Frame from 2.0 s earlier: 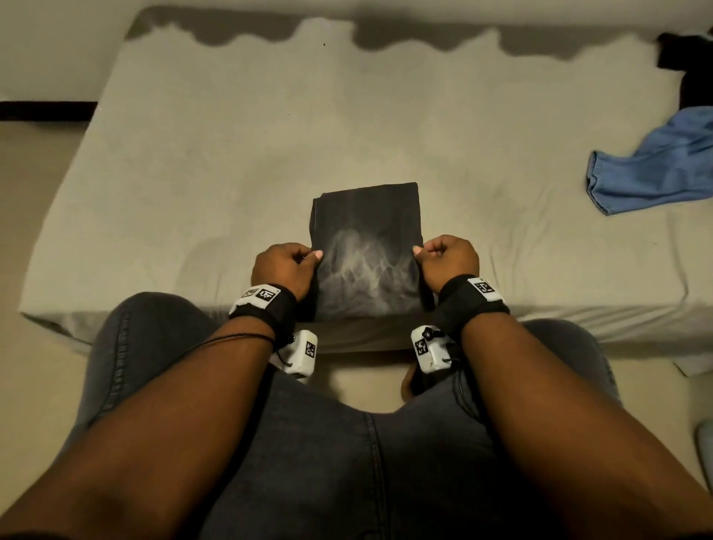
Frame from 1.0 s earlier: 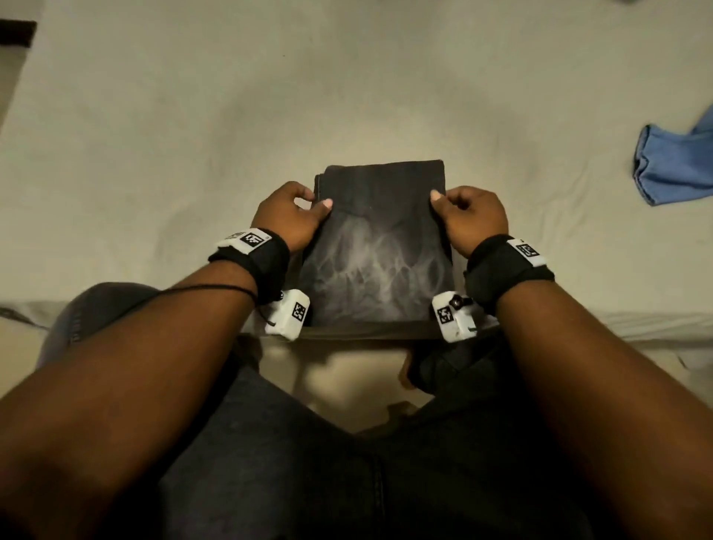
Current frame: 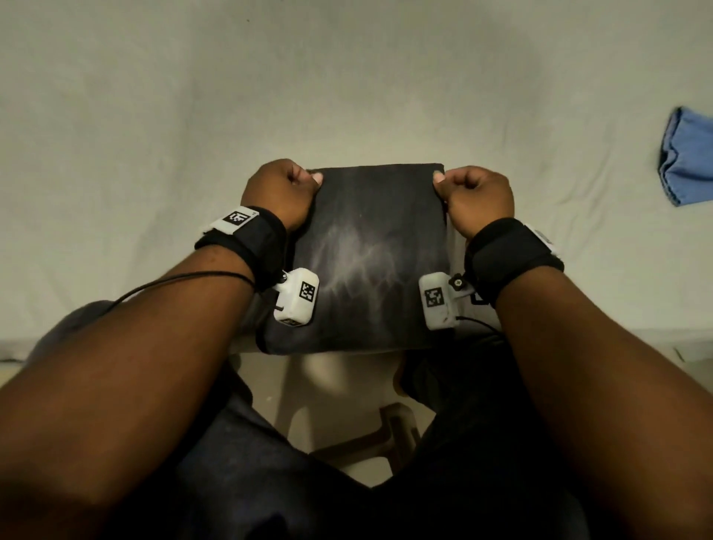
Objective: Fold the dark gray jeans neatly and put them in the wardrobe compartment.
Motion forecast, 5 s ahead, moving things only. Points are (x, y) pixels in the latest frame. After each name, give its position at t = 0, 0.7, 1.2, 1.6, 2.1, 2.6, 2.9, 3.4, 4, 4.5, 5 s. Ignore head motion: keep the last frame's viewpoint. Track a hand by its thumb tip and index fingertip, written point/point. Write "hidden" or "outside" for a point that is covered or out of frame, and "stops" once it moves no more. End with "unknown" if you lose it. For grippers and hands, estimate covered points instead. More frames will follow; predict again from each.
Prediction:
dark gray jeans: (370, 254) (365, 253) (358, 270) (361, 270) (362, 279) (368, 270) (330, 297) (369, 322) (332, 282) (333, 278) (339, 267)
left hand: (321, 174)/(311, 187) (368, 306)/(365, 182) (328, 332)/(275, 211) (269, 380)/(249, 294) (287, 391)/(329, 332) (287, 340)/(308, 299) (194, 309)/(82, 237) (297, 299)/(296, 279) (291, 323)/(258, 339) (272, 267)/(263, 274) (278, 235)/(261, 250)
right hand: (432, 174)/(434, 176) (359, 304)/(381, 188) (370, 307)/(457, 196) (390, 395)/(400, 288) (390, 392)/(389, 301) (390, 357)/(397, 280) (439, 335)/(425, 275) (470, 239)/(493, 201) (383, 299)/(411, 316) (390, 265)/(405, 286) (411, 253)/(415, 274)

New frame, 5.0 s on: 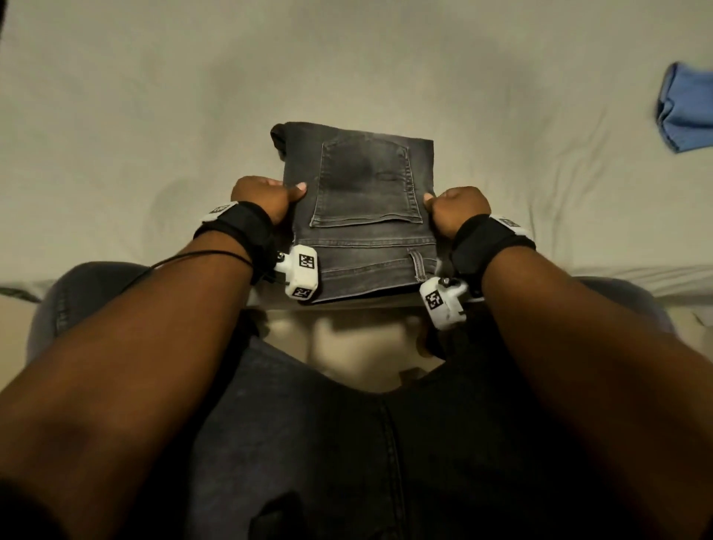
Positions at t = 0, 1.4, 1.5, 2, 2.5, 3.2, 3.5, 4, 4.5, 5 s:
dark gray jeans: (361, 212) (359, 217) (358, 219) (359, 218) (334, 137) hidden hidden hidden hidden hidden
left hand: (307, 183)/(293, 196) (358, 266)/(332, 215) (339, 234)/(299, 190) (331, 207)/(309, 206) (290, 127)/(287, 151) unknown
right hand: (426, 198)/(429, 219) (376, 268)/(401, 211) (380, 248)/(422, 186) (399, 233)/(396, 223) (380, 133)/(403, 138) unknown

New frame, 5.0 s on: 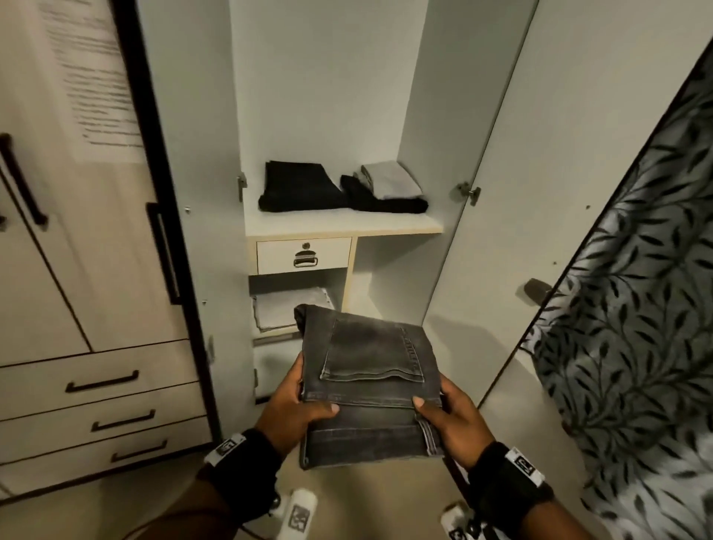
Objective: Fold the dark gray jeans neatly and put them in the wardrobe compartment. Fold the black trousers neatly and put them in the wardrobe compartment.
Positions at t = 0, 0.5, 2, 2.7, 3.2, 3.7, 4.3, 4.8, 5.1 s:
dark gray jeans: (368, 386) (383, 309) (384, 175) (383, 173) (383, 173) (383, 173) hidden hidden hidden
left hand: (338, 410)/(327, 353) (369, 321)/(353, 281) (388, 193)/(382, 181) (404, 206)/(395, 196) (390, 268)/(389, 255) (410, 344)/(415, 328) (370, 489)/(380, 480) outside outside
right hand: (417, 399)/(412, 373) (422, 312)/(417, 295) (402, 184)/(408, 172) (392, 205)/(407, 186) (385, 260)/(395, 238) (410, 340)/(429, 313) outside outside outside

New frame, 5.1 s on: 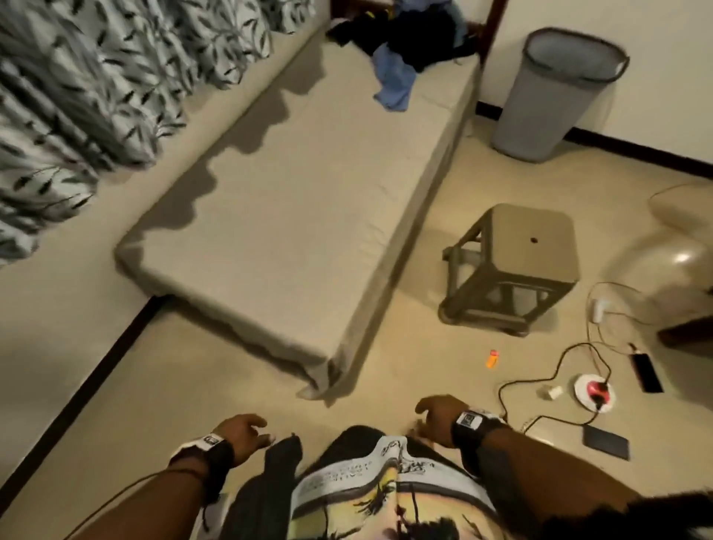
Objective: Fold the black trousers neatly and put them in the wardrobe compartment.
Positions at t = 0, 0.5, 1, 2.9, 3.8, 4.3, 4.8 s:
black trousers: (423, 36) (423, 36) (423, 36) (379, 58) outside outside outside
left hand: (276, 435)/(266, 424) (377, 310)/(367, 305) (398, 172)/(391, 178) (365, 47)/(357, 49) outside outside outside
right hand: (416, 426)/(417, 409) (495, 325)/(498, 319) (499, 172)/(498, 175) outside outside outside outside

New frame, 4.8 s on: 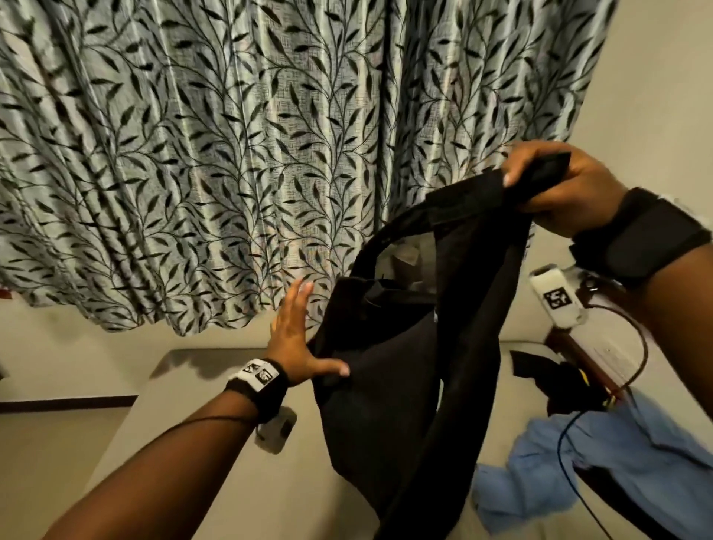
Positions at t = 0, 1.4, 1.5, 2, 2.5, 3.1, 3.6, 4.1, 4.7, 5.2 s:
black trousers: (423, 367) (448, 354) (435, 350) (390, 324) (381, 327) (374, 331) (370, 360) (349, 375) (352, 410) (359, 423)
left hand: (346, 363)/(313, 280) (342, 270)/(343, 251) (313, 259)/(309, 243) (277, 183)/(267, 196) (296, 226)/(286, 202) (222, 261)/(222, 222) (323, 242)/(318, 232) (316, 275)/(321, 236) (345, 269)/(335, 250) (345, 296)/(327, 263)
right hand: (516, 197)/(506, 174) (605, 330)/(600, 308) (599, 320)/(624, 304) (507, 194)/(529, 203) (426, 244)/(442, 230) (485, 267)/(494, 271) (370, 227)/(382, 242) (349, 261)/(356, 237) (372, 231)/(359, 253) (361, 286)/(362, 268)

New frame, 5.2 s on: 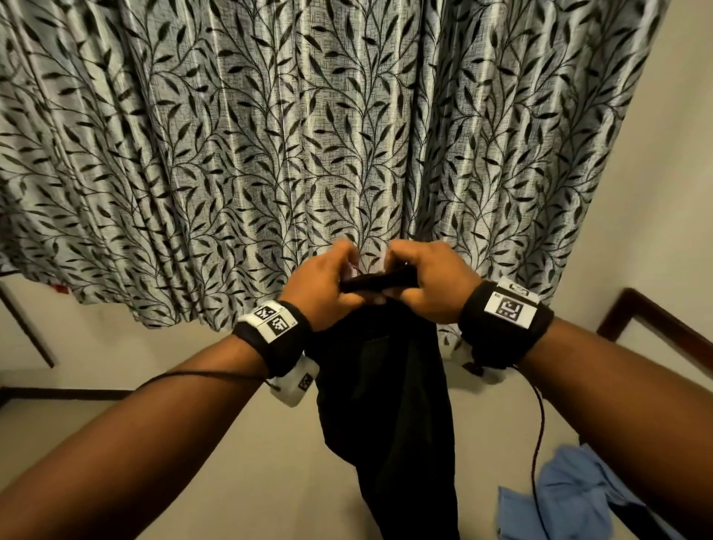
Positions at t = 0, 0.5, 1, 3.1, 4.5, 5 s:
black trousers: (388, 406) (377, 331) (374, 342) (231, 512) outside outside
left hand: (372, 301)/(357, 269) (338, 226)/(332, 213) (337, 236)/(327, 240) unknown
right hand: (388, 291)/(391, 274) (472, 222)/(469, 209) (438, 234)/(440, 228) (384, 515)/(384, 502) outside outside

